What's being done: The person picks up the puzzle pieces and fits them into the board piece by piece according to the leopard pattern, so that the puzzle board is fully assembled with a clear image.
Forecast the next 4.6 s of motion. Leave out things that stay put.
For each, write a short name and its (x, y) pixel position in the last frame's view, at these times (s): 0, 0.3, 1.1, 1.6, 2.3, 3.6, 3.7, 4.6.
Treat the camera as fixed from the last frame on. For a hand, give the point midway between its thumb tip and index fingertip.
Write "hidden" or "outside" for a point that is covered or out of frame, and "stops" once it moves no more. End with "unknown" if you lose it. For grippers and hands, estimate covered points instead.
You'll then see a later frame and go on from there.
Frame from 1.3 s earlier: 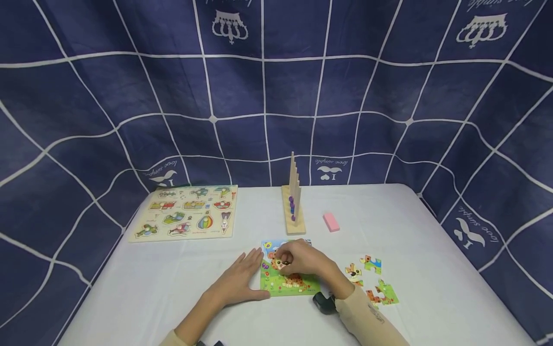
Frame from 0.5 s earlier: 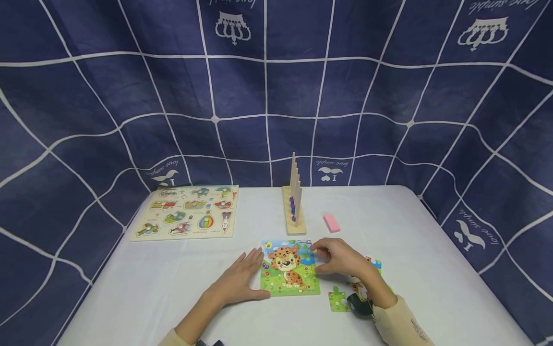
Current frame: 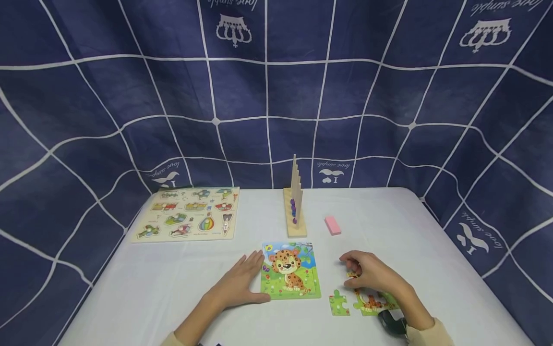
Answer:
leopard face puzzle piece: (353, 276) (353, 276) (355, 276) (355, 277) (355, 278) (339, 269) (333, 267) (289, 267)
right hand: (340, 277) (346, 282) (351, 286) (352, 286) (357, 288) (340, 273) (334, 271) (291, 269)

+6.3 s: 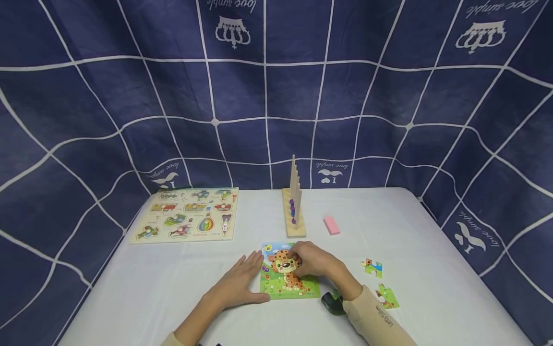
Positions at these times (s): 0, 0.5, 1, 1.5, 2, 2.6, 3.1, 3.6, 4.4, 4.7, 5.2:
right hand: (287, 271) (286, 270) (285, 270) (286, 272) (302, 270) (343, 270) (370, 272) (378, 276) stops

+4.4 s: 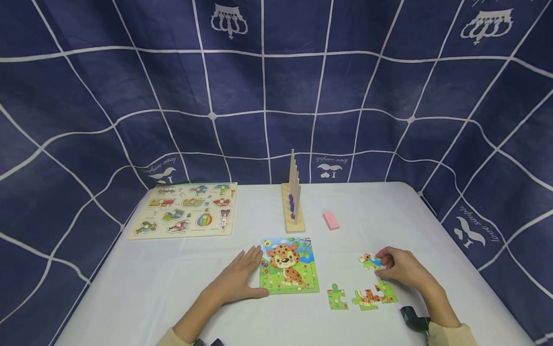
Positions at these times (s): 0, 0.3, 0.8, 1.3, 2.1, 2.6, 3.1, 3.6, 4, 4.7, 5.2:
blue and green puzzle piece: (372, 261) (373, 262) (372, 263) (370, 263) (334, 257) (307, 260) stops
right hand: (377, 272) (378, 272) (378, 273) (376, 272) (340, 264) (312, 265) (306, 266) (303, 266) (299, 267) (301, 267) (308, 270)

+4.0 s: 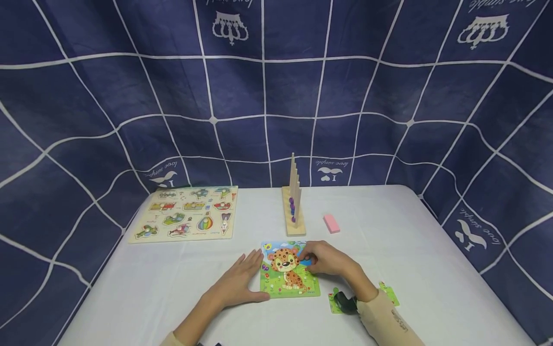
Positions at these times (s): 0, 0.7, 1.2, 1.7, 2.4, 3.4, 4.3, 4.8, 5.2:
green grass corner puzzle piece: (334, 304) (334, 304) (334, 304) (334, 304) (339, 303) (339, 303) (337, 298) (334, 287) (317, 281)
right hand: (300, 270) (302, 270) (308, 273) (323, 284) (336, 307) (337, 310) (336, 304) (332, 291) (317, 285)

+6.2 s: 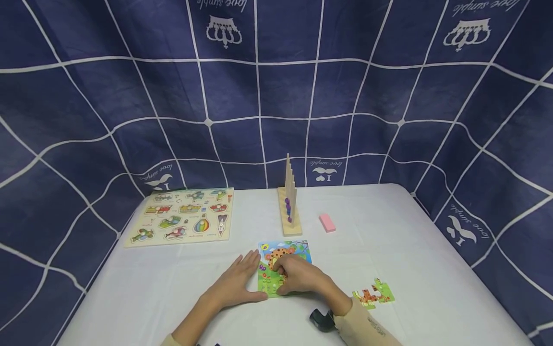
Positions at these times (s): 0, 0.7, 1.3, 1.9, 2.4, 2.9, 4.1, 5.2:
right hand: (273, 287) (267, 286) (265, 286) (265, 287) (278, 284) (304, 292) (364, 304) (369, 309)

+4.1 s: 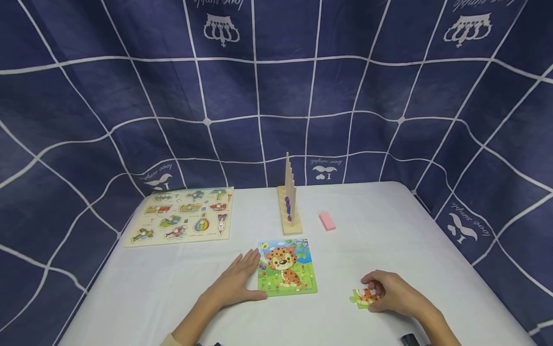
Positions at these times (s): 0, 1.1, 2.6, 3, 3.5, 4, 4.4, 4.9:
leopard body puzzle piece: (364, 298) (364, 298) (338, 285) (313, 281) (289, 278) stops
right hand: (364, 303) (369, 307) (342, 292) (317, 286) (292, 285) stops

